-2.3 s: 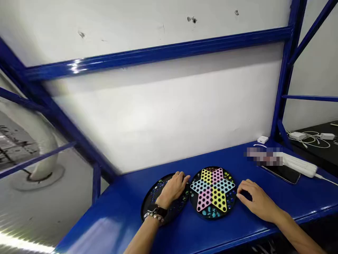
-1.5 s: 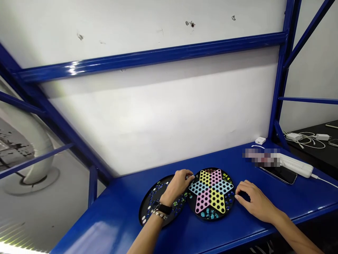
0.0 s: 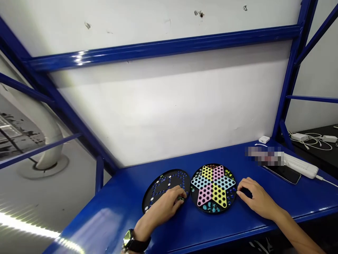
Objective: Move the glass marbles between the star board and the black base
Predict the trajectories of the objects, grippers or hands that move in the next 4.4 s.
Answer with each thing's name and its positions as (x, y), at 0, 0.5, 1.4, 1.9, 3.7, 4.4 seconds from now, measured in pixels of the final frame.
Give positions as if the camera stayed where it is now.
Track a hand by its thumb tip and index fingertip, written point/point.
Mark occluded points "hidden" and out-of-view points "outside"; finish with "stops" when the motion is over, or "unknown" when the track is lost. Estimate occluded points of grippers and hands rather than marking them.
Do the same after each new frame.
left hand: (181, 201)/(186, 201) (194, 197)/(199, 197) (192, 198)/(196, 194) (156, 215)/(158, 214) unknown

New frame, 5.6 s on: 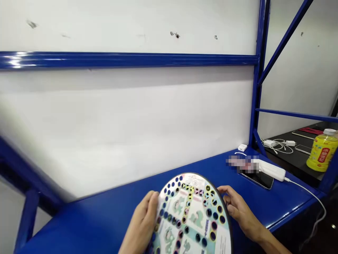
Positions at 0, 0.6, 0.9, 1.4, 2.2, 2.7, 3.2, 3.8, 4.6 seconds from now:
round black lid with printed game face: (190, 220) (196, 212) (193, 211) (195, 208) (194, 209) (197, 210) (132, 214) stops
left hand: (157, 196)/(156, 210) (178, 185)/(177, 182) (180, 189)/(181, 186) (199, 206)/(196, 185) (187, 205)/(185, 187) (178, 210)/(173, 203) (104, 252)/(110, 243) (176, 223)/(181, 212) (175, 222)/(176, 216)
right hand: (226, 205)/(216, 195) (216, 200)/(214, 186) (206, 206)/(207, 189) (199, 211)/(203, 185) (194, 210)/(196, 181) (210, 191)/(210, 185) (219, 188)/(214, 182) (211, 230)/(208, 198) (216, 228)/(212, 200)

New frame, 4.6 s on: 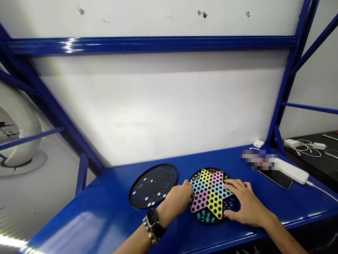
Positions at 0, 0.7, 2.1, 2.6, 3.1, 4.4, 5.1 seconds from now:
left hand: (188, 199)/(189, 194) (187, 198)/(195, 196) (192, 178)/(196, 176) (197, 174)/(198, 173) (197, 177)/(200, 173) (192, 183)/(194, 178) (179, 173)/(184, 171)

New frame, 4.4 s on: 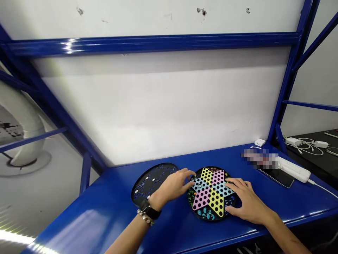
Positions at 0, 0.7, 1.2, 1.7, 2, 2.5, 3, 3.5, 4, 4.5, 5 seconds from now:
left hand: (193, 182)/(195, 176) (180, 172)/(185, 170) (193, 177)/(199, 175) (196, 175)/(197, 178) (196, 174)/(197, 178) (197, 176)/(198, 177) (170, 174)/(172, 173) (190, 179)/(195, 179) (177, 173)/(177, 173) (145, 194)/(146, 184) (165, 186)/(168, 182)

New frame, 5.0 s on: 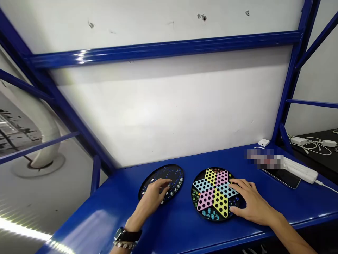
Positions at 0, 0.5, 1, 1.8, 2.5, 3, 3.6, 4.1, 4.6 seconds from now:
left hand: (170, 187)/(173, 183) (170, 182)/(175, 181) (204, 175)/(209, 171) (220, 171)/(222, 170) (224, 168)/(221, 164) unknown

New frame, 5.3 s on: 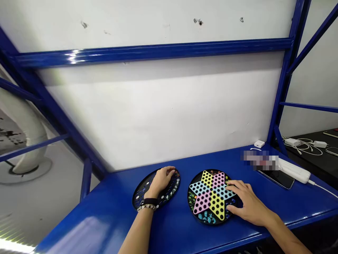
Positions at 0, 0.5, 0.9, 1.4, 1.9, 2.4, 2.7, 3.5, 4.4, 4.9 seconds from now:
left hand: (175, 170)/(176, 170) (177, 173)/(178, 173) (175, 171)/(178, 171) (214, 172)/(214, 172) (213, 173)/(214, 169) (212, 172)/(212, 167) (195, 164)/(195, 164) (179, 169)/(174, 173) (174, 168)/(173, 170) (213, 173)/(214, 173)
right hand: (228, 206)/(225, 191) (228, 206)/(225, 191) (228, 202)/(225, 188) (219, 165)/(215, 165) (218, 171)/(216, 172) (218, 171)/(216, 172) (215, 171)/(216, 173) (215, 171)/(215, 173) (215, 170)/(216, 173) (218, 165)/(219, 172)

